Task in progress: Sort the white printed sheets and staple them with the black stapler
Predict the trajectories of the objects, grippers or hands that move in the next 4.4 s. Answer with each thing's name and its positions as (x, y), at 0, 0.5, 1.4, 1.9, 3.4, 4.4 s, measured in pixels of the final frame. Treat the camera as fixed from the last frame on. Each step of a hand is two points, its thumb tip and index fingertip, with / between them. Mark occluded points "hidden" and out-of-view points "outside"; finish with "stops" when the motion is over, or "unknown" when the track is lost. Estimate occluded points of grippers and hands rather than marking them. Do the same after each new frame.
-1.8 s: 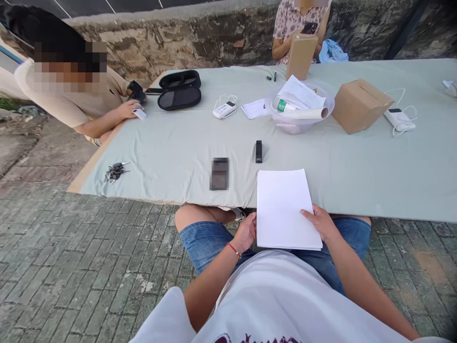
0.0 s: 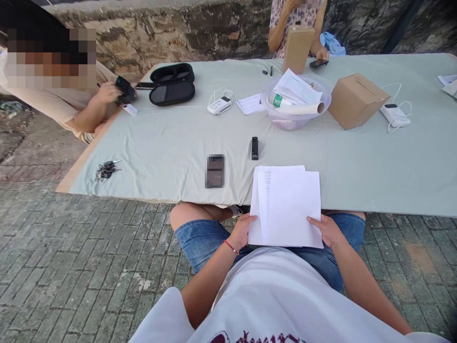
stack of white printed sheets: (286, 207) (288, 203) (285, 205) (286, 204) (284, 203) (296, 195)
right hand: (307, 218)/(306, 214) (311, 216)/(310, 213) (305, 216)/(304, 211) (307, 214)/(308, 208) (304, 212)/(304, 206) (319, 205)/(321, 199)

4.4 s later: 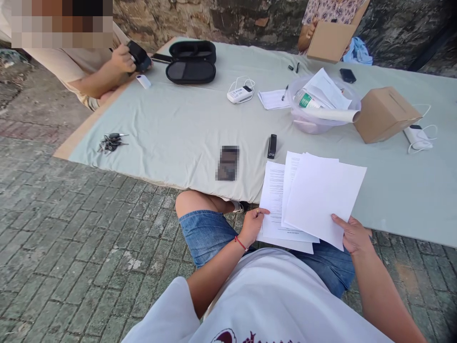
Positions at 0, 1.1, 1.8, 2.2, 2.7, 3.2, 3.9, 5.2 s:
stack of white printed sheets: (308, 201) (300, 206) (295, 205) (291, 207) (303, 204) (291, 207) stops
right hand: (331, 216)/(333, 209) (325, 218)/(327, 211) (313, 217)/(310, 212) (315, 215)/(314, 215) (352, 214)/(358, 215) (316, 217)/(315, 218) (312, 220)/(311, 221) (309, 221)/(306, 218)

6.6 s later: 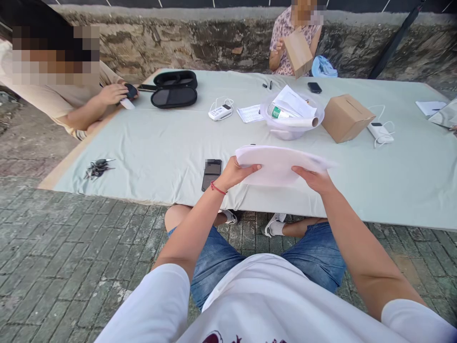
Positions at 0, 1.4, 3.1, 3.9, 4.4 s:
stack of white printed sheets: (280, 167) (291, 194) (278, 223) (282, 225) (282, 229)
left hand: (259, 168)/(259, 159) (263, 189)/(265, 184) (263, 214)/(266, 216) (269, 220)/(272, 217) (270, 222)/(273, 218)

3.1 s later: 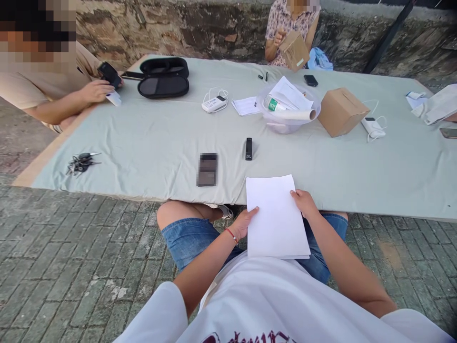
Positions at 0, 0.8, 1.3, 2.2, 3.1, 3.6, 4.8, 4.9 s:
left hand: (260, 208)/(263, 210) (266, 214)/(269, 211) (267, 216)/(270, 212) (264, 208)/(266, 210) (260, 207)/(263, 209) (257, 204)/(259, 203) stops

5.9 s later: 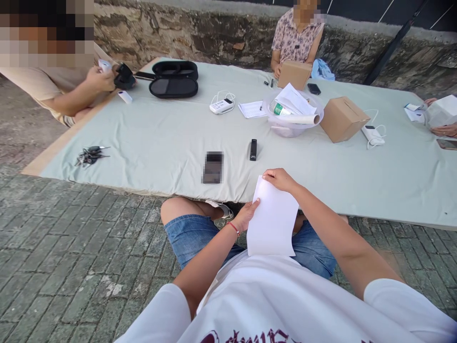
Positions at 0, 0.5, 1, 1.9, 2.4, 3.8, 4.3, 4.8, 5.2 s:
stack of white printed sheets: (273, 216) (274, 215) (273, 209) (266, 208) (265, 207) (265, 191) stops
left hand: (261, 198)/(266, 204) (259, 197)/(264, 203) (258, 213)/(260, 216) (248, 215)/(251, 216) (247, 213)/(250, 214) (245, 196)/(252, 194) stops
right hand: (263, 176)/(265, 182) (264, 177)/(266, 182) (267, 169)/(269, 174) (276, 173)/(280, 179) (264, 168)/(267, 172) (257, 144)/(258, 146) (242, 139)/(243, 138) (242, 141)/(242, 142) (247, 134)/(247, 136)

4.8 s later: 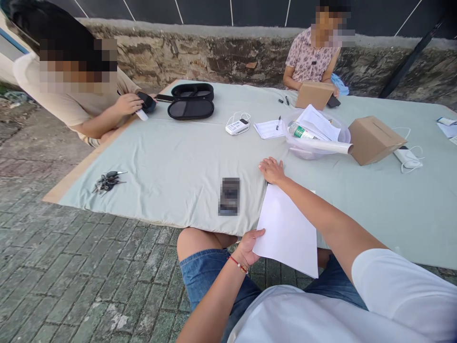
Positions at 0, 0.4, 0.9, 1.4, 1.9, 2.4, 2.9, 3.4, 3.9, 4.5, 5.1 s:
stack of white printed sheets: (288, 228) (287, 228) (291, 243) (300, 243) (311, 243) (306, 241) (315, 238) (305, 237) (312, 236) (300, 237) (305, 237)
left hand: (266, 231)/(272, 229) (265, 232)/(271, 229) (272, 254)/(276, 253) (275, 252)/(277, 253) (287, 256)/(282, 250) (282, 252)/(277, 248) (276, 249)/(272, 244) (276, 249)/(270, 241) (272, 249)/(260, 234) unknown
right hand: (260, 166)/(259, 165) (266, 159)/(265, 160) (345, 263)/(335, 267) (325, 261)/(319, 262) (348, 260)/(341, 259) (332, 259)/(324, 253) (342, 257)/(338, 251) (331, 258)/(323, 252) (336, 256)/(334, 249) (321, 257)/(317, 252) (323, 256)/(316, 251)

